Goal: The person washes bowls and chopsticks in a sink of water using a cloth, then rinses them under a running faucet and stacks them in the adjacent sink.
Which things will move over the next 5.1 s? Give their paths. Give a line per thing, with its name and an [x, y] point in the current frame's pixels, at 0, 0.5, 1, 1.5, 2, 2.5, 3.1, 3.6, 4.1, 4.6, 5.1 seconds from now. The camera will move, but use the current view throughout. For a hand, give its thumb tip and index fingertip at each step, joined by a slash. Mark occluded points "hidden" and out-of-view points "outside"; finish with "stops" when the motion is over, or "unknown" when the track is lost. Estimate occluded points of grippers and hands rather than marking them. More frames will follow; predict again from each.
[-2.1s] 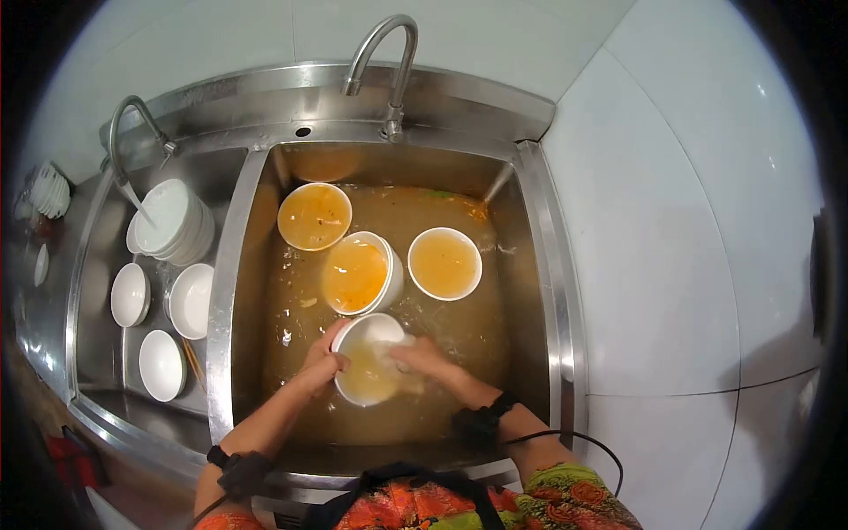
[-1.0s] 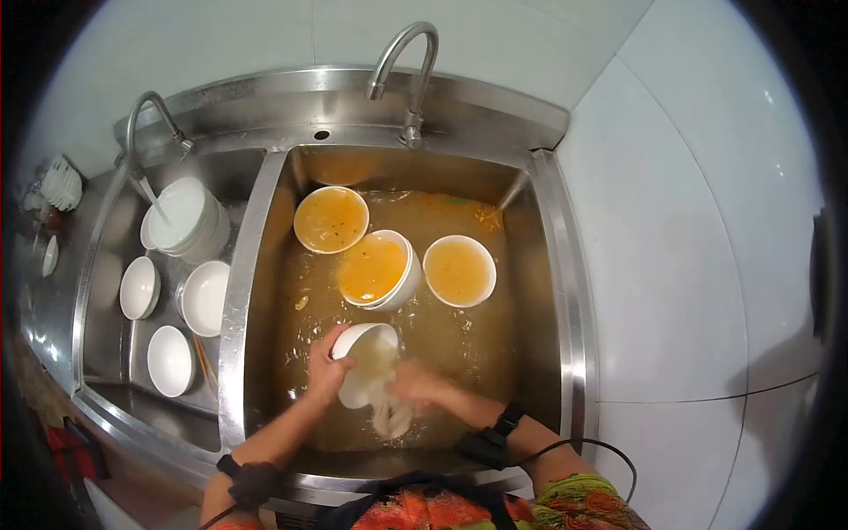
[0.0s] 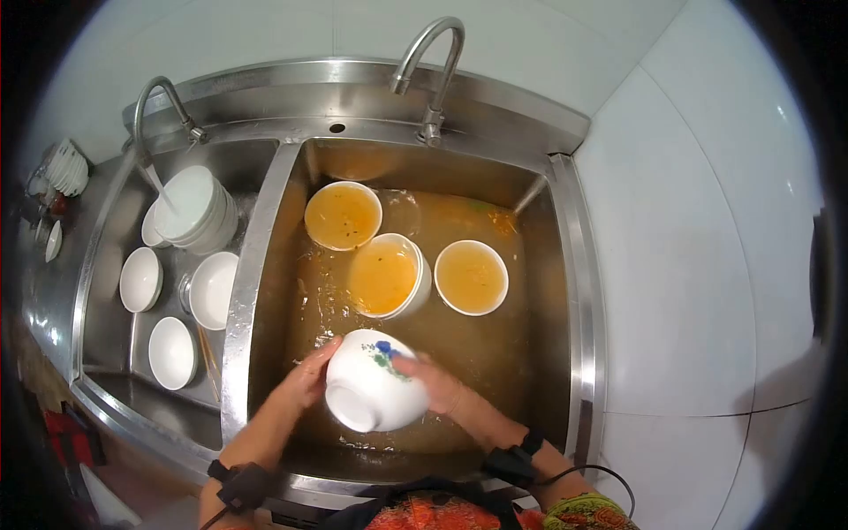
white bowl with blue flower print: [376, 380] [373, 383] [359, 358] [361, 398] [385, 391] [380, 406] [324, 371] [362, 379] [339, 362] [323, 344] [326, 390]
beige dishcloth: [405, 360] [441, 359] [356, 344] [382, 353] [398, 336] [361, 343] [412, 387] [397, 350] [414, 402] [338, 350] [360, 334]
left hand: [335, 337]/[356, 346] [352, 369]/[363, 367] [357, 362]/[361, 350] [360, 403]/[368, 388] [368, 438]/[383, 404] [376, 401]/[382, 383] [317, 354]/[318, 345] [359, 396]/[360, 381] [285, 337]/[310, 329] [328, 346]/[334, 337] [305, 371]/[322, 358]
right hand: [395, 364]/[379, 356] [435, 361]/[444, 345] [349, 372]/[349, 350] [371, 338]/[367, 357] [387, 313]/[372, 321] [343, 340]/[348, 334] [402, 390]/[392, 375] [375, 331]/[366, 308] [402, 395]/[409, 380] [343, 381]/[338, 356] [353, 330]/[352, 322]

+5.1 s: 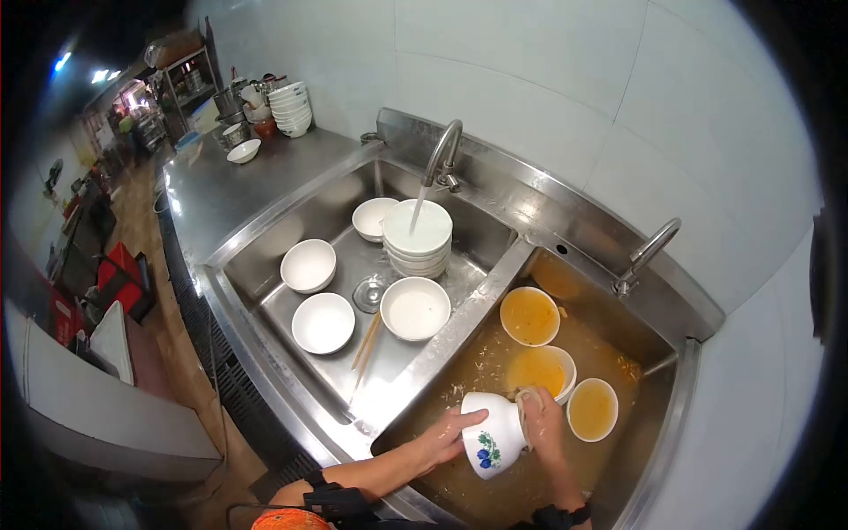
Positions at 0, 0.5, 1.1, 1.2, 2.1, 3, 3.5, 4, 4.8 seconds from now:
white bowl with blue flower print: [494, 432] [410, 350] [379, 355] [383, 357] [362, 366] stops
white bowl with blue flower print: [539, 374] [539, 374] [539, 374] [539, 391] [545, 389] [515, 421] [515, 421] [501, 442] [523, 424]
beige dishcloth: [526, 408] [534, 430] [516, 399] [516, 403] hidden [498, 439] [501, 427] [544, 407] [525, 451]
left hand: [488, 411]/[498, 410] [385, 325]/[404, 316] [398, 352]/[394, 347] [405, 359]/[400, 354] [517, 400]/[516, 396] [510, 409]/[508, 393] [513, 407]/[506, 401] [492, 424]/[495, 428] [507, 416]/[522, 385]
right hand: [525, 403]/[525, 397] [545, 406]/[541, 407] [503, 413]/[523, 404] [509, 408]/[525, 397] [514, 400]/[523, 392] [489, 446]/[491, 426] [496, 413]/[495, 407] [538, 419]/[544, 398] [538, 437]/[536, 438]

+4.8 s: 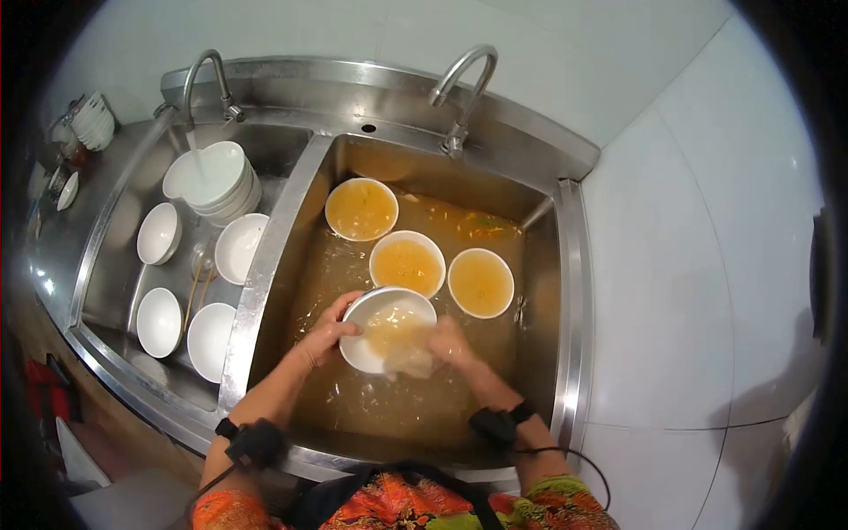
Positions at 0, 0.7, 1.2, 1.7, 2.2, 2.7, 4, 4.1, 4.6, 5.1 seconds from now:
white bowl with blue flower print: [388, 330] [380, 328] [375, 338] [377, 335] [367, 337] [383, 347] [349, 326] [348, 327] [356, 328] [365, 330]
beige dishcloth: [412, 355] [382, 354] [387, 343] [382, 325] [362, 332] hidden [378, 313] [378, 322] [407, 339] [398, 313]
left hand: [357, 331]/[363, 290] [352, 330]/[361, 292] [348, 331]/[360, 302] [373, 327]/[359, 309] [345, 314]/[362, 320] [338, 313]/[366, 318] [323, 319]/[332, 318] [319, 312]/[328, 311] [341, 319]/[340, 310] [364, 334]/[363, 317]
right hand: [418, 335]/[418, 336] [393, 336]/[389, 337] [393, 317]/[398, 318] [390, 293]/[375, 294] [346, 375]/[349, 349] [425, 300]/[395, 302] [384, 311]/[390, 300] [388, 314]/[390, 306] [424, 316]/[428, 313] [390, 294]/[397, 291]

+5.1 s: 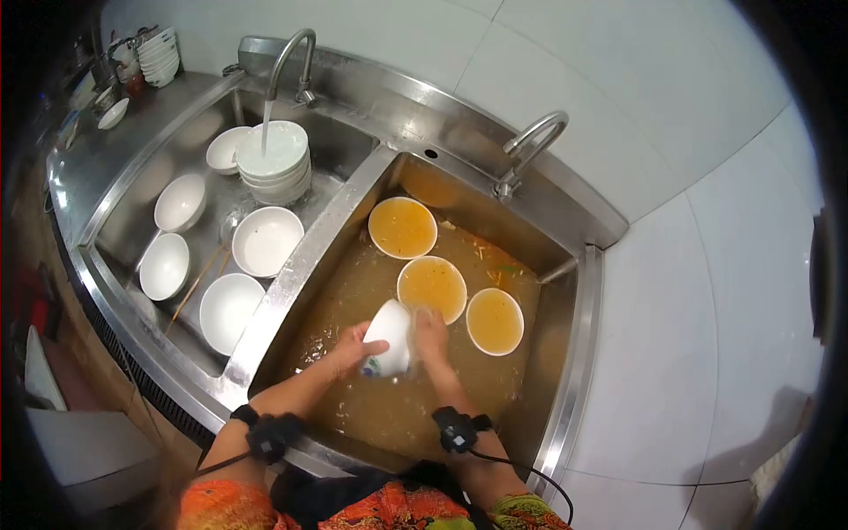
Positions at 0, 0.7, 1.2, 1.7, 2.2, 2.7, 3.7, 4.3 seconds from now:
white bowl with blue flower print: [388, 339] [377, 322] [392, 374] [222, 203] [205, 243] [215, 235] stops
white bowl with blue flower print: [432, 290] [432, 290] [432, 290] [432, 290] [434, 289] [431, 290] [408, 315] [421, 356]
beige dishcloth: [420, 331] [396, 329] [433, 331] [424, 406] [430, 293] [418, 307] [393, 331] [439, 311]
left hand: [388, 342]/[389, 326] [374, 319]/[381, 316] [401, 338]/[413, 342] [198, 194]/[206, 185] [203, 215]/[203, 212] [411, 280]/[404, 276] [393, 293]/[398, 303] [406, 335]/[416, 331]
right hand: [419, 311]/[423, 311] [398, 344]/[410, 329] [439, 318]/[420, 317] [420, 393]/[419, 380] [425, 297]/[434, 278] [409, 319]/[418, 297] [384, 310]/[386, 300] [413, 316]/[412, 293]

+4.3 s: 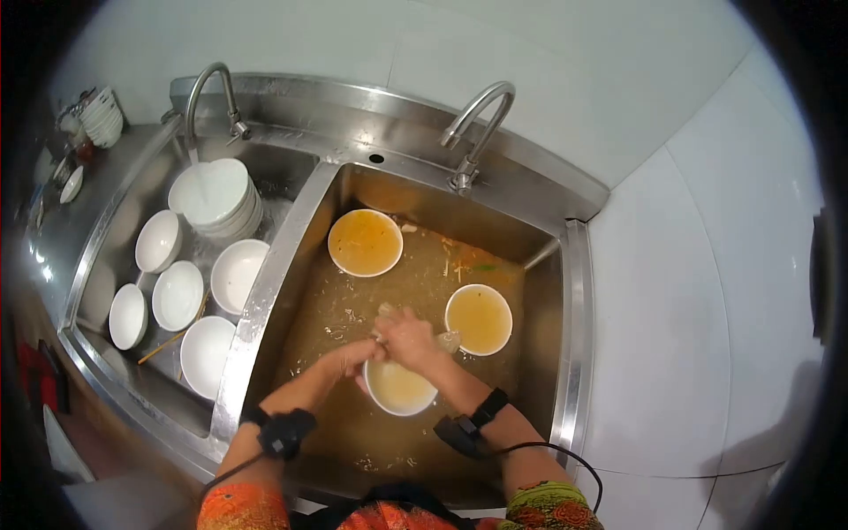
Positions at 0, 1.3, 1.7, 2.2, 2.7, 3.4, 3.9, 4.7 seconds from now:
white bowl with blue flower print: [401, 378] [391, 320] [384, 349] [384, 354] [375, 369] [378, 367] [401, 364] [394, 402]
beige dishcloth: [411, 329] [386, 368] [399, 370] [420, 371] [409, 341] [395, 339] [441, 409] [423, 380]
left hand: [382, 359]/[393, 352] [366, 337]/[372, 312] [345, 320]/[364, 321] [359, 345]/[376, 344] [350, 346]/[362, 349] [355, 343]/[363, 345] [400, 362]/[398, 343] [406, 401]/[411, 383]
right hand: [384, 340]/[379, 316] [404, 346]/[397, 348] [424, 365]/[431, 341] [423, 376]/[423, 354] [409, 333]/[404, 338] [395, 343]/[398, 337] [449, 393]/[441, 396] [408, 353]/[402, 353]

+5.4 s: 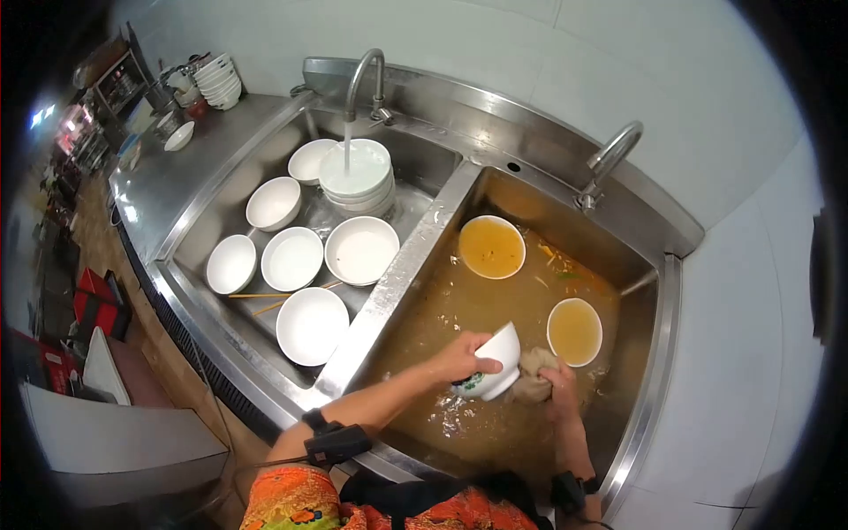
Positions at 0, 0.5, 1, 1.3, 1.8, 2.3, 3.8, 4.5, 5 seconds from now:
white bowl with blue flower print: [489, 364] [304, 227] [288, 260] stops
white ceramic bowl: [574, 331] [574, 331] [575, 330] [573, 333] [526, 358] [524, 352] [545, 314] [517, 344] [511, 338]
beige dishcloth: [533, 375] [555, 382] [562, 322] [568, 329] [535, 349] hidden [530, 343] [541, 382] [537, 344]
left hand: [502, 366]/[506, 345] [284, 227]/[288, 204] [300, 251]/[297, 241] [313, 241]/[307, 231] [523, 341]/[519, 333] [510, 330]/[512, 327] [514, 323]/[524, 290] [502, 310]/[510, 311] [507, 338]/[513, 333]
right hand: [539, 373]/[535, 362] [573, 364]/[569, 362] [546, 330]/[562, 318] [544, 343]/[559, 326] [522, 361]/[519, 348] [510, 346]/[505, 342] [532, 346]/[520, 337] [546, 394]/[561, 351] [522, 364]/[532, 348]

